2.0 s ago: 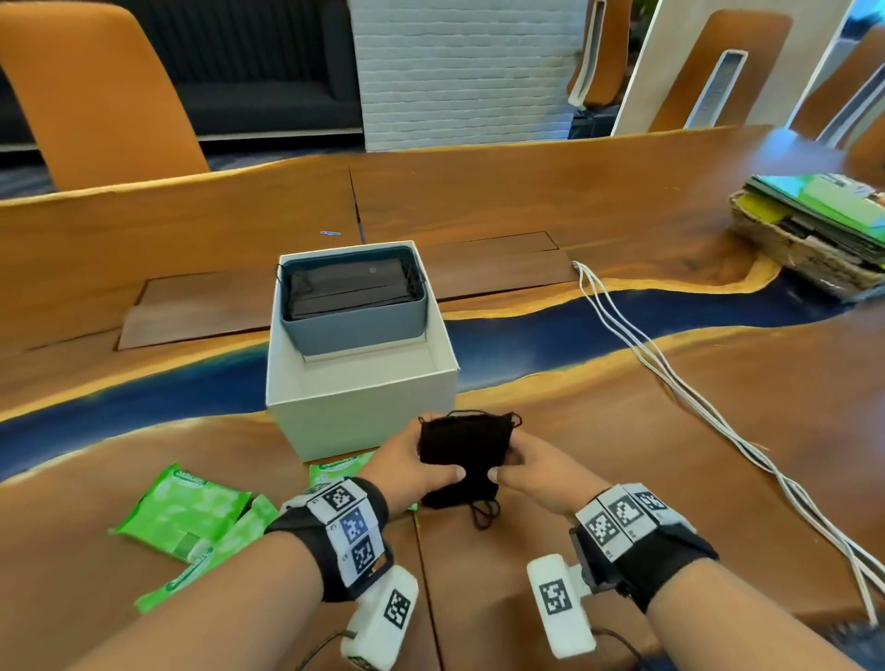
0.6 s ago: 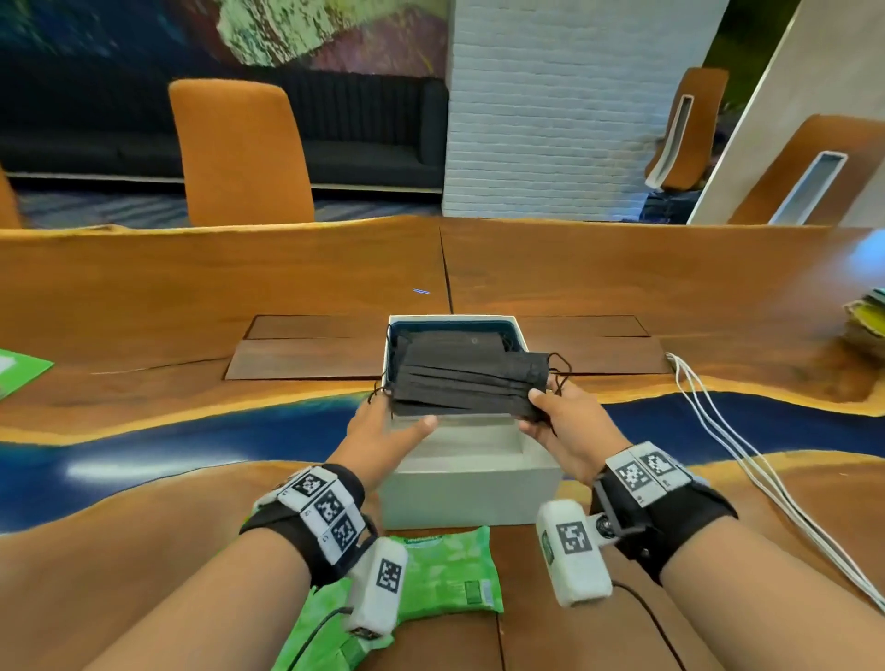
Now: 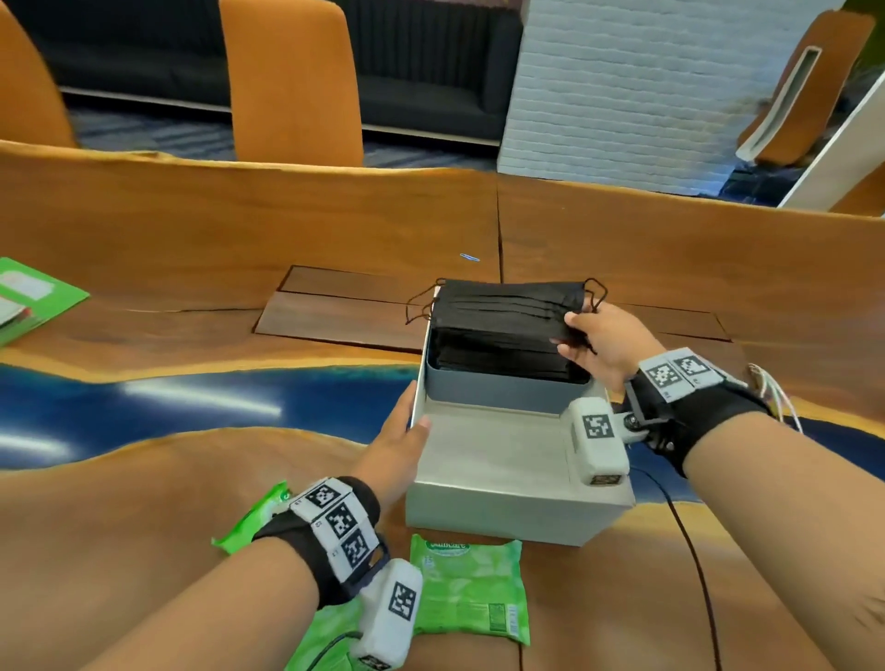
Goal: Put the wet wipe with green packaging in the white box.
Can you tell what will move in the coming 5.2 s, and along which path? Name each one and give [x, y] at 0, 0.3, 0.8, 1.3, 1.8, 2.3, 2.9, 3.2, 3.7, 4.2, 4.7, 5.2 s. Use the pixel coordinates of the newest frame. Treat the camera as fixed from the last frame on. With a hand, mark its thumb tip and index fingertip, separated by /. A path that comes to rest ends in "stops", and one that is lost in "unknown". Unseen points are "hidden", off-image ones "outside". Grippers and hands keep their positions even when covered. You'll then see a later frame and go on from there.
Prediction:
stack of black face masks: [507, 313] [499, 338] stops
green wet wipe pack: [467, 588] [467, 588] [467, 588] [467, 588] [467, 595] [475, 595] [503, 597] [540, 527] [556, 426] [475, 427] [462, 443] [448, 475]
left hand: [427, 409]/[422, 374] [423, 411]/[419, 375] [424, 409]/[420, 377] [375, 476]/[382, 474] [425, 577]/[423, 569] [447, 590]/[444, 581] [479, 564]/[475, 533] [512, 454]/[509, 448] [415, 414]/[405, 392] [420, 417]/[419, 399] [417, 421]/[416, 398] [417, 421]/[417, 406]
right hand: [566, 318]/[561, 307] [550, 336]/[568, 322] [576, 347]/[573, 328] [638, 525]/[632, 527] [520, 572]/[518, 569] [522, 591]/[522, 564] [555, 549]/[532, 548] [579, 480]/[560, 468] [582, 387]/[575, 399] [498, 406]/[496, 407] [493, 422]/[491, 423] [497, 375]/[491, 382]

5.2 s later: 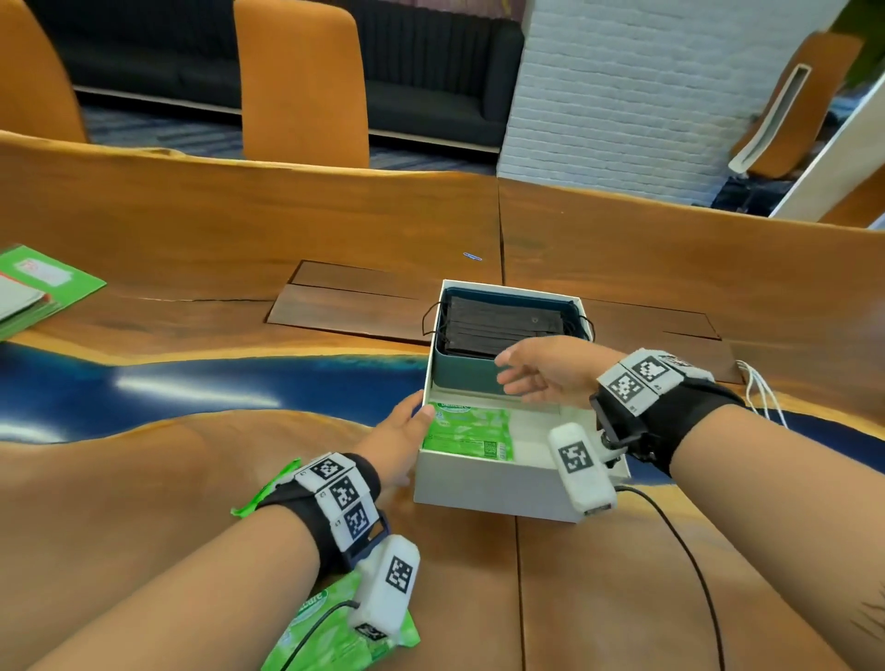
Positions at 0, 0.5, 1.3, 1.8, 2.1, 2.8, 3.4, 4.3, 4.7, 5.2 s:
green wet wipe pack: [332, 631] [332, 631] [343, 627] [329, 536] [465, 413] [491, 414] [468, 432] stops
green wet wipe pack: [270, 490] [270, 490] [270, 490] [270, 490] [270, 490] [270, 490] [270, 490] [270, 490] [270, 490] [302, 523]
left hand: [429, 399]/[427, 388] [303, 486]/[304, 504] [298, 598]/[280, 650] [286, 508]/[285, 515] [366, 399]/[369, 407] [427, 426]/[435, 390] [425, 425]/[434, 390] [231, 480]/[231, 481] [246, 480]/[248, 470] [285, 482]/[275, 492]
right hand: [503, 359]/[497, 366] [436, 433]/[437, 444] [366, 596]/[385, 594] [362, 509]/[352, 501] [505, 386]/[482, 394] [518, 395]/[517, 401] [522, 404]/[540, 408] [372, 444]/[361, 442] [354, 543]/[363, 556] [338, 530]/[352, 529]

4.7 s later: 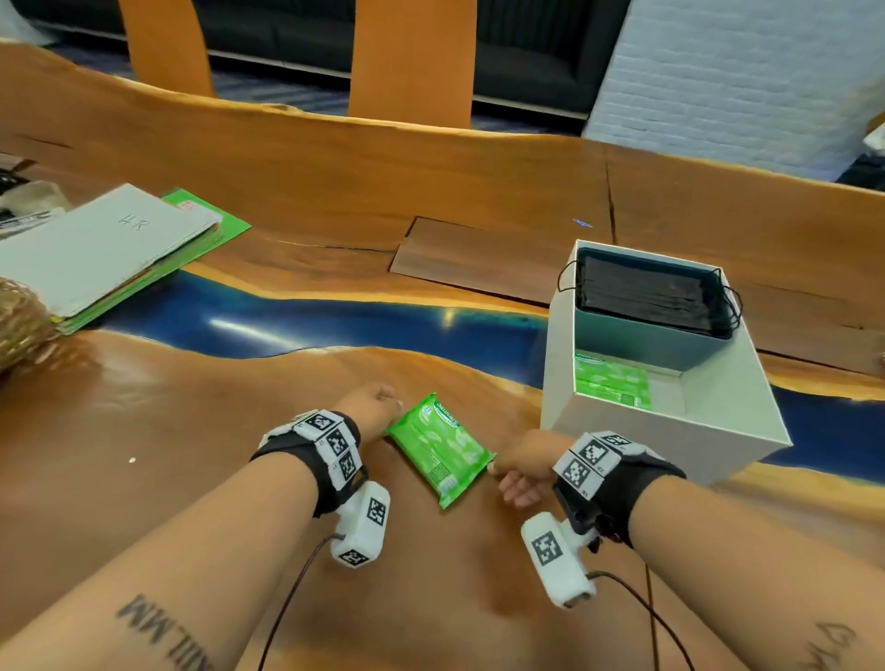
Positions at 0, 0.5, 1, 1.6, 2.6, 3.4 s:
green wet wipe pack: [441, 448] [448, 448] [451, 387] [718, 321] [616, 370] [639, 376]
left hand: [400, 405]/[395, 399] [429, 413]/[413, 422] [424, 335]/[422, 369] [603, 279]/[590, 303] [569, 365]/[562, 331] [607, 225]/[603, 186]
right hand: [491, 474]/[502, 485] [474, 461]/[480, 464] [468, 391]/[472, 392] [725, 296]/[723, 304] [636, 353]/[646, 366] [740, 219]/[729, 216]

